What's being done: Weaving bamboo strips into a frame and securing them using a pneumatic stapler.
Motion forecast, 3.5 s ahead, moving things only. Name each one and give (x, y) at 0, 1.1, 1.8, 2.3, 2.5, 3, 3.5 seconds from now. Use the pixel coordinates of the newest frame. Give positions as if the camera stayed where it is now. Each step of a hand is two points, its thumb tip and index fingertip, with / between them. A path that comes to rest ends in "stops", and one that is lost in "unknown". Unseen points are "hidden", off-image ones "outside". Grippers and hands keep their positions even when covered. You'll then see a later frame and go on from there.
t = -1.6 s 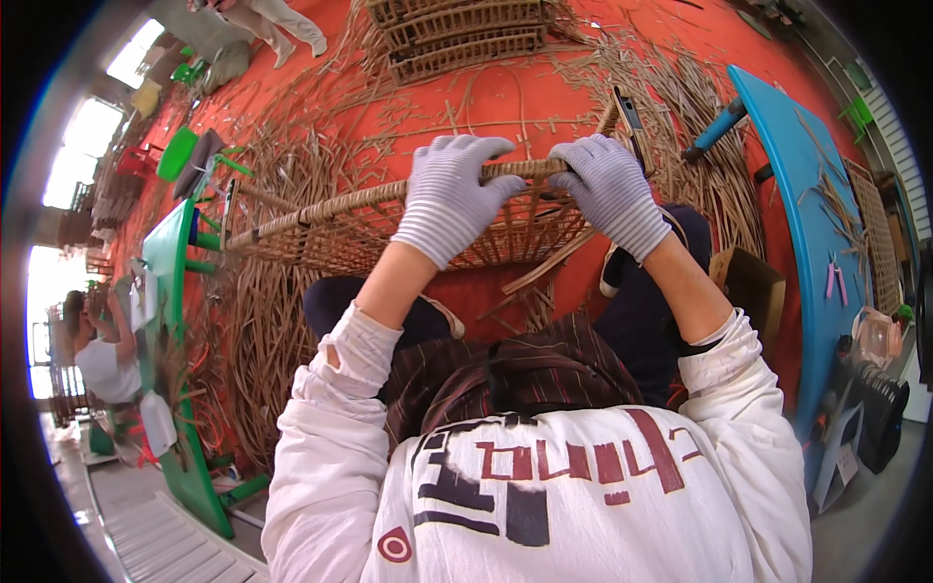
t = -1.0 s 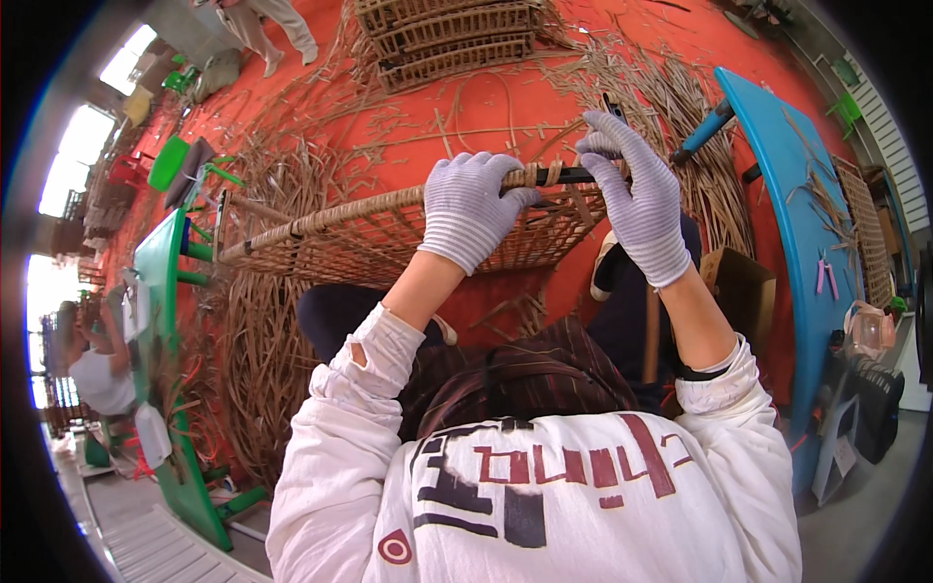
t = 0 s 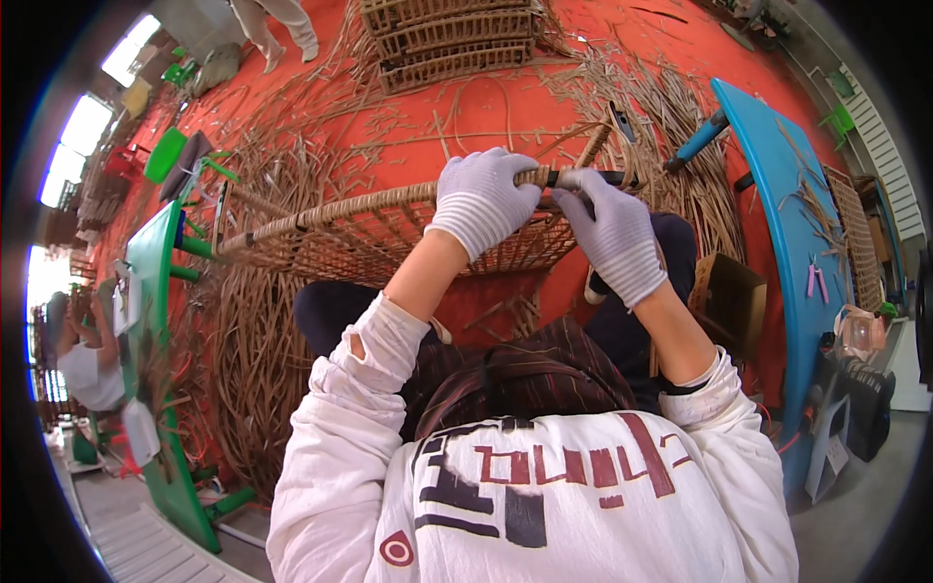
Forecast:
woven bamboo frame: (415, 230) (413, 227) (405, 225) (407, 232) (413, 229) (428, 236) (490, 217)
flat brown bamboo strip: (557, 146) (559, 143) (548, 146) (544, 84) (566, 76) (556, 104) (536, 131)
left hand: (539, 184)/(529, 171) (513, 174)/(524, 164) (509, 165)/(514, 158) (534, 201)/(525, 174) (547, 201)/(524, 178) (546, 210)/(523, 194) (537, 185)/(519, 176)
right hand: (558, 195)/(570, 180) (548, 168)/(539, 169) (557, 179)/(545, 175) (544, 123)/(536, 132) (558, 117)/(546, 121) (554, 88)/(547, 100) (754, 73)/(733, 59)

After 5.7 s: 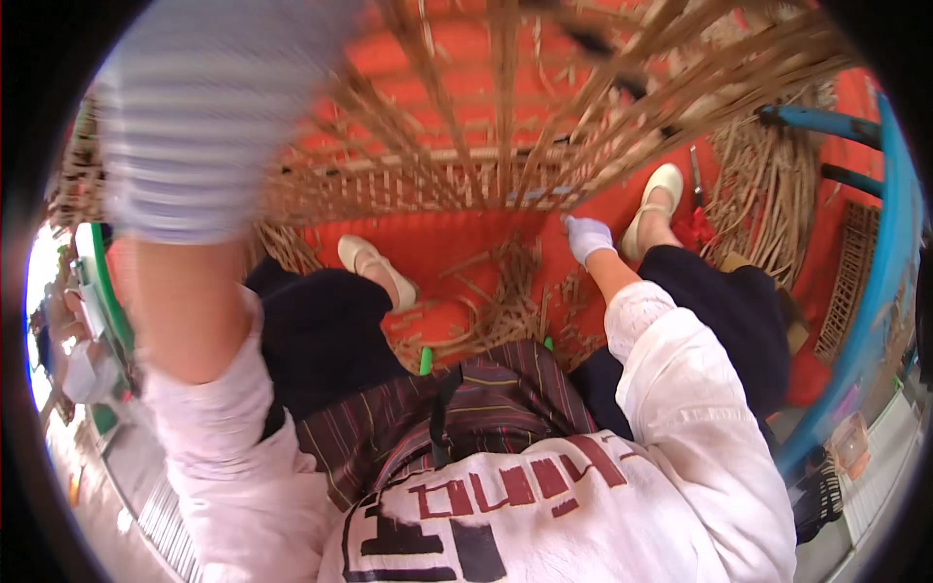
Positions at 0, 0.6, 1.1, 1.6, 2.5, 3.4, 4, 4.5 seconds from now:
woven bamboo frame: hidden (280, 488) (274, 507) (273, 508) (299, 474) (336, 441) (346, 423) (325, 486)
flat brown bamboo strip: hidden (462, 509) (567, 526) (508, 552) (491, 419) (555, 307) (581, 287) (467, 486)
right hand: (575, 231)/(575, 228) (684, 560)/outside (573, 524)/(550, 525) (555, 526)/(505, 524) (525, 521)/(512, 524) (525, 513)/(506, 520) (507, 510)/(481, 523) (511, 509)/(484, 516)

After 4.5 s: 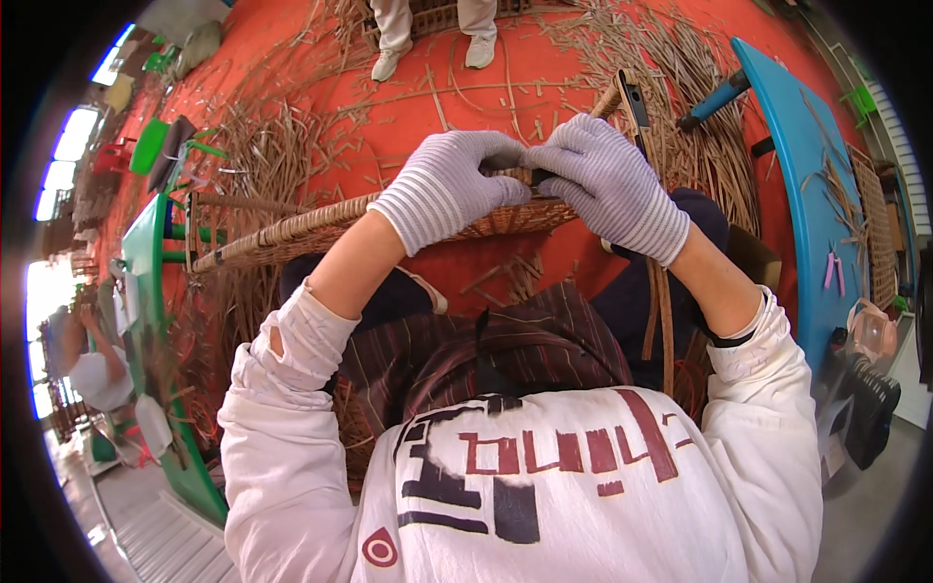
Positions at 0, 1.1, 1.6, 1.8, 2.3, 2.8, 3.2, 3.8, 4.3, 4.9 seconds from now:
woven bamboo frame: (423, 222) (424, 216) (373, 205) (351, 211) (370, 221) (404, 236) (426, 225) (398, 222) (389, 208) (389, 208)
flat brown bamboo strip: (522, 172) (567, 189) hidden hidden hidden (536, 248) (535, 237) (535, 220) (540, 187) (533, 197)
left hand: (525, 190)/(522, 159) (524, 182)/(514, 173) (522, 188)/(514, 179) (527, 179)/(518, 167) (523, 195)/(515, 179) (531, 237)/(523, 207) (522, 229)/(520, 200) (519, 198)/(521, 173) (524, 166)/(512, 151) (522, 161)/(517, 150)
right hand: (549, 188)/(533, 157) (607, 197)/(604, 183) (543, 206)/(538, 193) (535, 186)/(520, 194) (541, 204)/(530, 211) (545, 238)/(535, 247) (537, 231)/(527, 242) (534, 248)/(540, 250) (523, 238)/(532, 250) (544, 241)/(528, 244)

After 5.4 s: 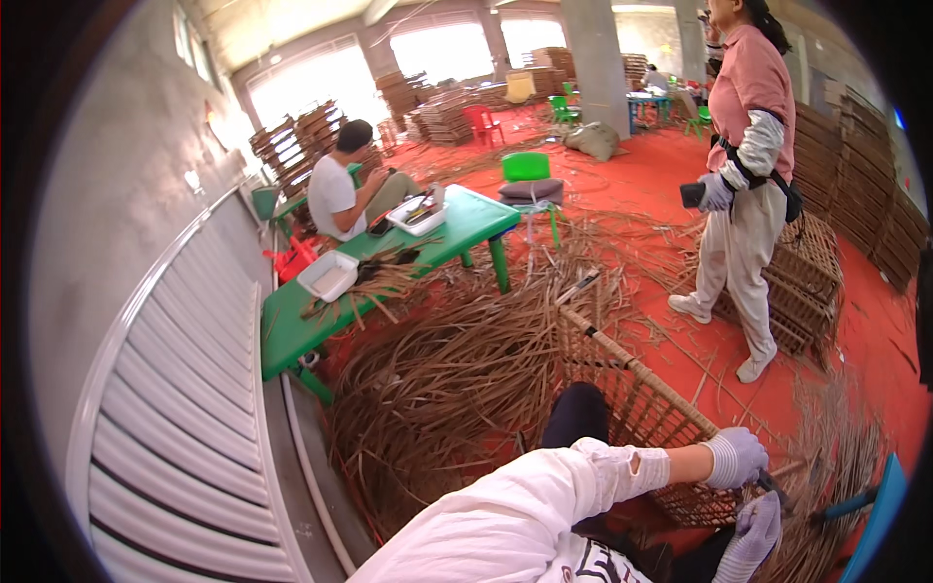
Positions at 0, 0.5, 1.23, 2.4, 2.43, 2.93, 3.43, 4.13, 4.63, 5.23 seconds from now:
woven bamboo frame: (649, 408) (642, 409) (705, 429) (729, 450) (730, 450) (688, 434) (679, 440) (680, 440) (677, 438) (674, 430)
flat brown bamboo strip: hidden hidden (745, 493) (747, 493) (749, 493) (751, 494) (779, 485) (802, 456) (794, 459) (783, 472)
left hand: (749, 480)/(749, 471) (746, 482)/(747, 477) (745, 476)/(755, 471) (767, 463)/(762, 463) (766, 462)/(764, 461) (739, 474)/(757, 463) (750, 481)/(755, 475) (749, 477)/(757, 464) (745, 475)/(752, 464) (742, 471)/(750, 461)
right hand: (768, 499)/(751, 510) (768, 499)/(751, 511) (729, 518)/(724, 524) (734, 526)/(728, 535) (735, 526)/(730, 535) (760, 512)/(741, 523) (791, 483)/(767, 492) (770, 473)/(769, 469) (773, 475)/(763, 477) (779, 483)/(763, 490)

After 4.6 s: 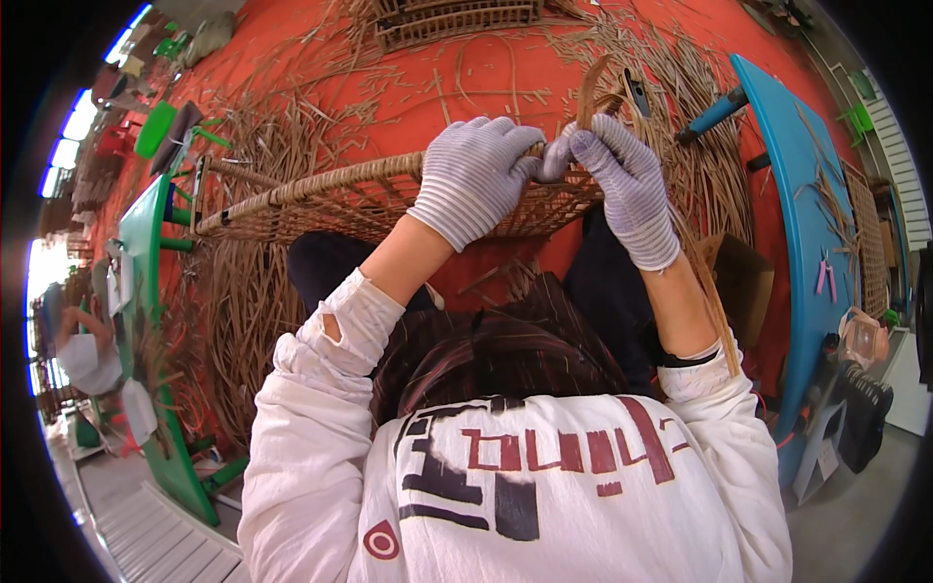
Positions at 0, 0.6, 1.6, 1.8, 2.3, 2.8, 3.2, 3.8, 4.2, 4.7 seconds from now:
woven bamboo frame: (401, 200) (396, 193) (388, 197) (381, 198) (382, 201) (389, 197) (415, 201) (425, 207) (427, 202) (422, 198)
flat brown bamboo strip: (589, 95) (587, 121) (602, 125) (601, 129) (613, 140) (606, 146) (588, 150) (571, 152) (568, 150) (565, 181)
left hand: (538, 160)/(535, 141) (531, 157)/(531, 139) (491, 136)/(499, 118) (506, 164)/(508, 135) (491, 170)/(506, 133) (520, 163)/(527, 132) (530, 151)/(540, 142) (532, 147)/(537, 139) (525, 149)/(532, 142) (524, 149)/(532, 144)
right hand: (573, 135)/(562, 147) (596, 139)/(577, 163) (623, 136)/(601, 155) (623, 137)/(602, 156) (620, 154)/(602, 173) (608, 167)/(590, 184) (590, 170)/(574, 191) (569, 173)/(551, 179) (565, 166)/(549, 174) (547, 190)/(541, 180)

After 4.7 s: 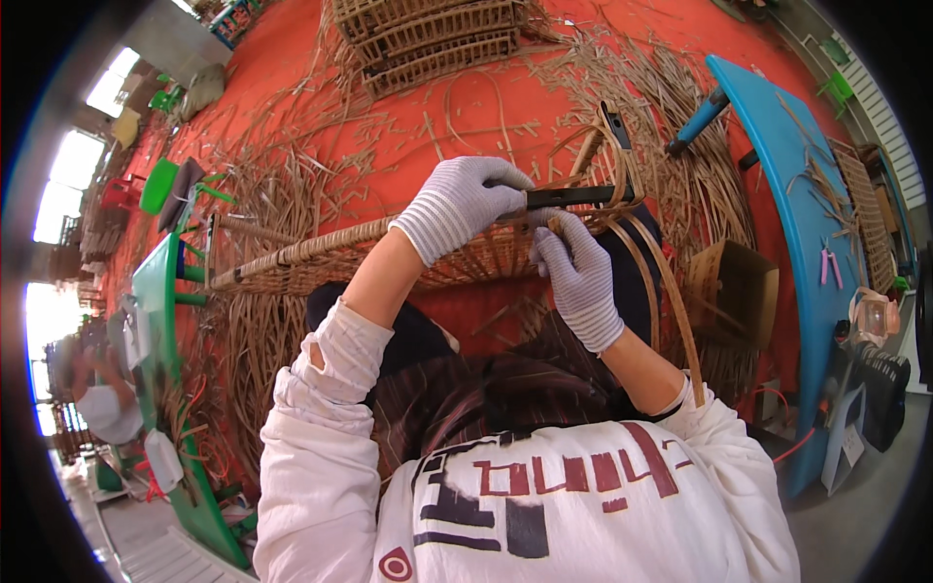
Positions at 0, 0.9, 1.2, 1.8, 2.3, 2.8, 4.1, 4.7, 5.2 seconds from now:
woven bamboo frame: (423, 255) (424, 261) (426, 263) (409, 260) (404, 254) (400, 254) (416, 255) stops
flat brown bamboo strip: (555, 223) (521, 228) (521, 232) (509, 255) (524, 256) (532, 184) (551, 224) (538, 227) (549, 229)
left hand: (513, 198)/(521, 190) (514, 187)/(515, 186) (517, 192)/(516, 192) (522, 218)/(523, 193) (526, 211)/(526, 187) (520, 216)/(521, 190) (535, 212)/(523, 191) (527, 218)/(523, 193) (525, 221)/(527, 192)
right hand: (539, 235)/(533, 225) (535, 236)/(525, 216) (541, 238)/(525, 227) (519, 256)/(512, 258) (506, 306)/(505, 309) (519, 74)/(507, 100) (565, 240)/(564, 221) (550, 219)/(535, 228) (565, 240)/(563, 270)

